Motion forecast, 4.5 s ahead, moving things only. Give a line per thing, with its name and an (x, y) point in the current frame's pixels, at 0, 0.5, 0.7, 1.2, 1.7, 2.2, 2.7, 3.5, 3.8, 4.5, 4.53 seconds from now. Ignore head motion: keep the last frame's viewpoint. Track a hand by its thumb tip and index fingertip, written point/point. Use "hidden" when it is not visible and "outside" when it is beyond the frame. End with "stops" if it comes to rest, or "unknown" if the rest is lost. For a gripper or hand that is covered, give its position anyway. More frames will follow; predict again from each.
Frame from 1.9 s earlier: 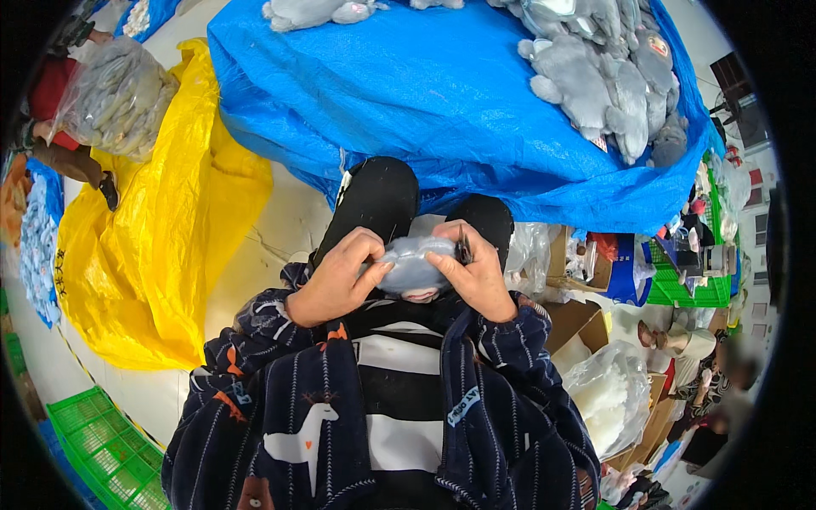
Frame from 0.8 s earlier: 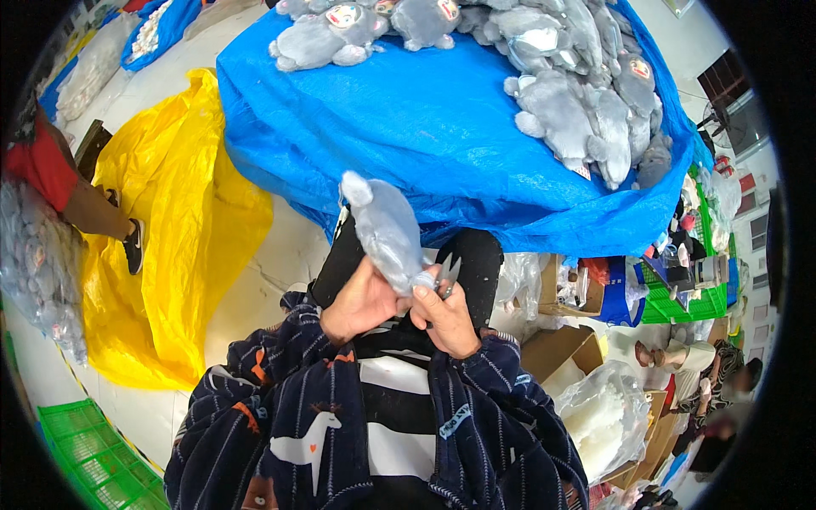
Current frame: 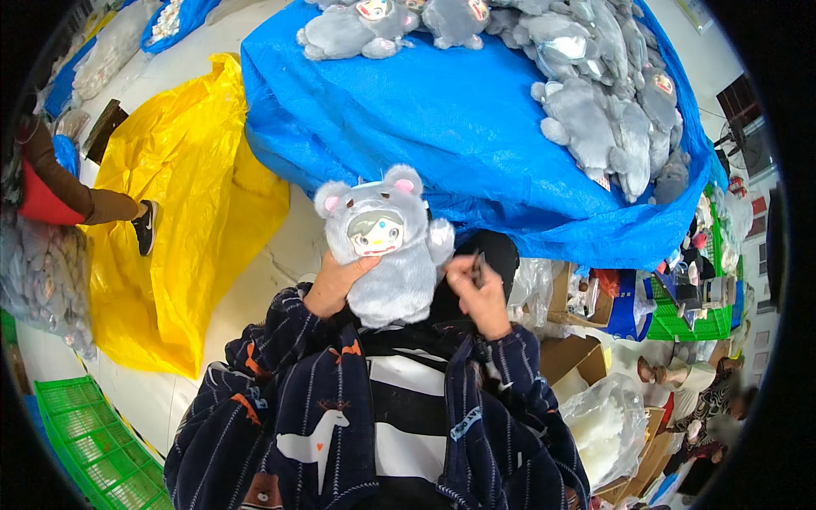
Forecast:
grey plush bear doll: (386, 251) (396, 274) (404, 274) (411, 266) (414, 262) (406, 262) stops
small metal thread snips: (477, 270) (460, 276) (460, 268) (409, 262) (385, 286) (418, 280) (442, 235) (430, 229) stops
left hand: (377, 258)/(377, 227) (381, 266)/(383, 240) (397, 270)/(389, 240) (386, 278)/(389, 260) (371, 266)/(377, 253) (414, 250)/(399, 201) (412, 259)/(399, 206) (411, 259)/(402, 206) unknown
right hand: (447, 277)/(446, 271) (439, 282)/(434, 275) (438, 268)/(446, 253) (406, 279)/(416, 251) (389, 302)/(390, 277) (413, 293)/(414, 269) (441, 248)/(443, 223) (437, 242)/(435, 218) (433, 240)/(432, 217) (414, 229)/(418, 216) (421, 226)/(426, 216)

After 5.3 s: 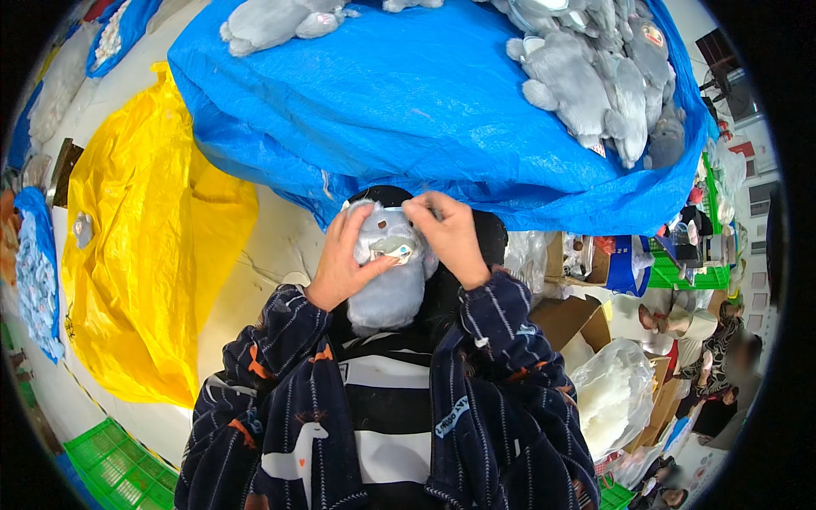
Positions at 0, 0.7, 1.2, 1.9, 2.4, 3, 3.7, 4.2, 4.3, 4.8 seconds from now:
small metal thread snips: hidden hidden (473, 207) (439, 209) (417, 210) (459, 192) hidden hidden hidden (410, 214)
left hand: (392, 259)/(371, 207) (386, 264)/(371, 224) (379, 258)/(355, 210) (377, 259)/(353, 210) (377, 257)/(350, 208) (379, 258)/(353, 210) stops
right hand: (413, 202)/(413, 203) (444, 213)/(438, 213) (455, 211)/(450, 218) (431, 217)/(432, 206) (420, 220)/(420, 213) (433, 200)/(430, 205) (432, 216)/(430, 219) (418, 225)/(419, 217) (427, 218)/(423, 214) (412, 217)/(417, 208)

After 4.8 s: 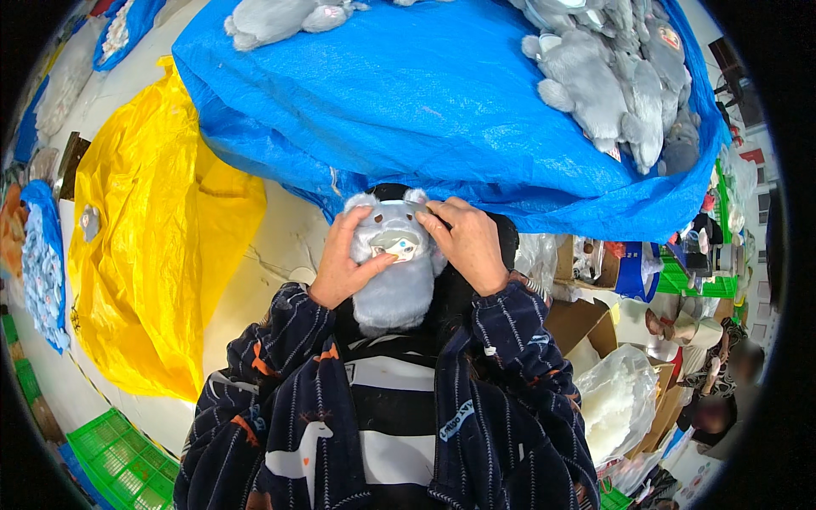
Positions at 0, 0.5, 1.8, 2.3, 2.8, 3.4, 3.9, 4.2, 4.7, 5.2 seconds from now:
grey plush bear doll: (393, 264) (390, 268) (339, 237) (338, 237) (339, 238) (341, 238) (346, 241) (356, 240) (383, 240) (373, 242)
small metal thread snips: (421, 214) (398, 236) (423, 255) (411, 241) (401, 248) (415, 239) (438, 228) (417, 236) (440, 247) (472, 247)
left hand: (388, 259)/(366, 209) (392, 258)/(369, 206) (381, 262)/(382, 243) (382, 265)/(386, 247) (382, 267)/(386, 248) (387, 267)/(389, 253) (389, 271)/(391, 264) (361, 289)/(356, 276) (349, 250)/(353, 232) (337, 281)/(332, 261)
right hand: (422, 218)/(428, 208) (393, 223)/(401, 210) (419, 265)/(423, 245) (405, 253)/(413, 235) (396, 245)/(404, 237) (394, 249)/(399, 236) (418, 235)/(416, 234) (402, 251)/(406, 244) (427, 259)/(422, 251) (437, 255)/(436, 235)

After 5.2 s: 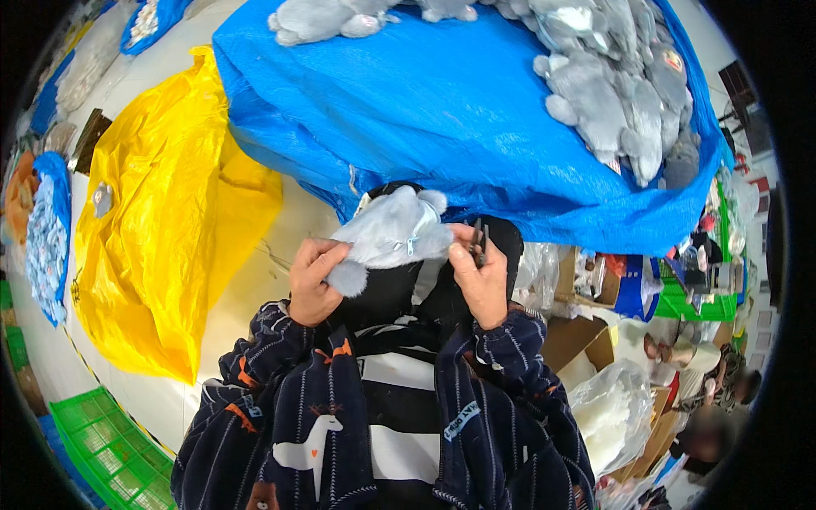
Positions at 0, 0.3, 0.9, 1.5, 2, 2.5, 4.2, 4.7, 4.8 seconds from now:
grey plush bear doll: (388, 232) (385, 236) (375, 229) (368, 244) (374, 254) (374, 260) (395, 216) stops
small metal thread snips: (479, 242) (416, 272) (387, 289) (403, 251) (426, 252) (432, 257) (426, 258) (457, 254) (461, 258)
left hand: (350, 268)/(348, 246) (350, 272)/(351, 253) (365, 274)/(365, 251) (377, 266)/(385, 240) (377, 247)/(370, 241) (377, 251)/(368, 240) (405, 254)/(419, 218) (410, 249)/(424, 228) (406, 256)/(420, 232)
right hand: (446, 248)/(447, 230) (420, 270)/(422, 248) (399, 282)/(396, 271) (389, 261)/(392, 267) (402, 266)/(409, 267) (403, 268)/(404, 276) (439, 257)/(440, 241) (447, 250)/(455, 241) (444, 250)/(453, 244)

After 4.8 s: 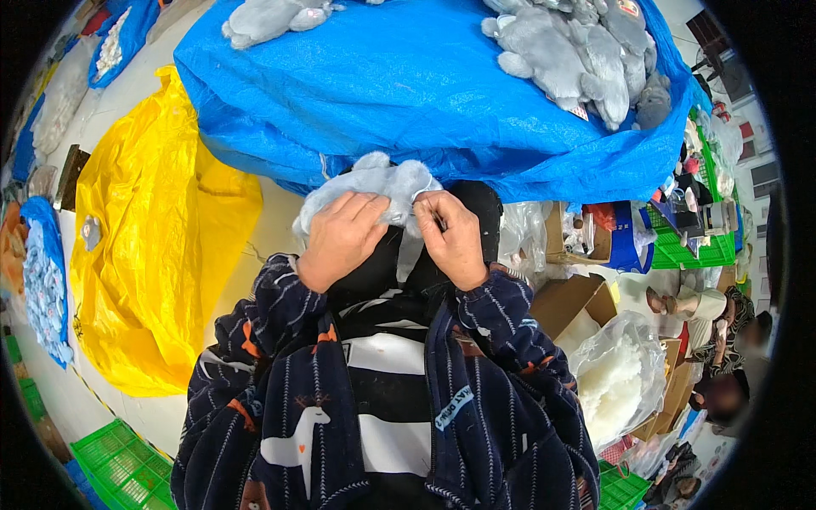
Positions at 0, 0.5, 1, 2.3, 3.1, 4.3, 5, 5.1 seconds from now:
grey plush bear doll: (365, 193) (387, 222) (382, 262) (400, 247) (322, 246) (123, 237) stops
grey plush bear doll: (544, 54) (544, 54) (544, 54) (544, 54) (544, 54) (378, 234) (365, 271) (364, 269)
small metal thread snips: (433, 221) (426, 221) (419, 221) (459, 186) (410, 227) hidden (403, 265) (389, 277)
left hand: (380, 228)/(388, 201) (357, 266)/(365, 240) (347, 289)/(353, 269) (353, 245)/(364, 225) (275, 244)/(273, 227) (344, 256)/(335, 209) (344, 284)/(343, 261) (342, 284)/(344, 261)
right hand: (415, 215)/(423, 209) (386, 264)/(391, 250) (402, 234)/(402, 244) (440, 183)/(420, 188) (408, 231)/(407, 217) (419, 251)/(411, 232) (391, 274)/(387, 250) (392, 276)/(387, 253)

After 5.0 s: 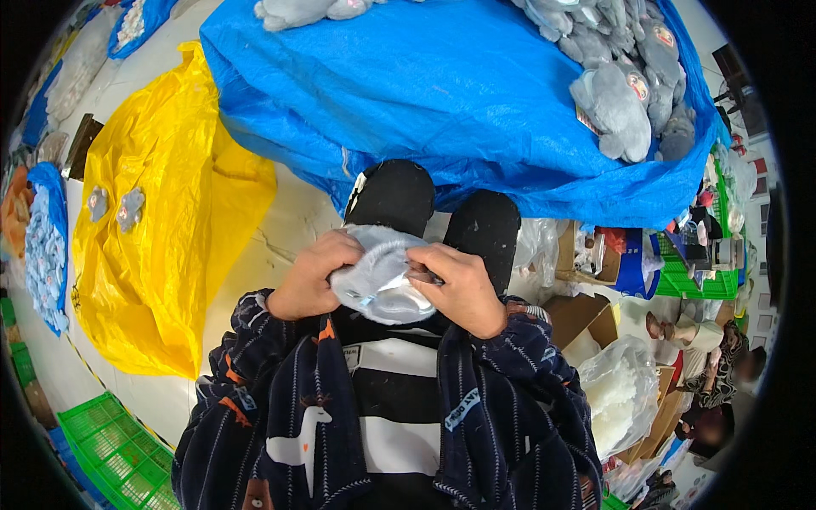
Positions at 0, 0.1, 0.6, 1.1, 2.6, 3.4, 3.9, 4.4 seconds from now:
grey plush bear doll: (383, 274) (382, 272) (388, 282) (387, 259) (431, 235) (417, 227) (422, 230) (424, 236)
small metal thread snips: (423, 273) (408, 283) (472, 270) (394, 303) (497, 212) (479, 226) (484, 220) (489, 207)
left hand: (360, 286)/(363, 263) (358, 285)/(364, 263) (350, 278)/(363, 256) (353, 275)/(361, 248) (408, 278)/(414, 260) (371, 217)/(372, 205) (377, 217)/(382, 202) (377, 225)/(376, 198)
right hand: (410, 281)/(410, 256) (410, 283)/(408, 259) (448, 280)/(448, 266) (407, 286)/(400, 269) (473, 226)/(471, 222) (457, 233)/(457, 207) (456, 221)/(458, 204) (470, 208)/(467, 205)

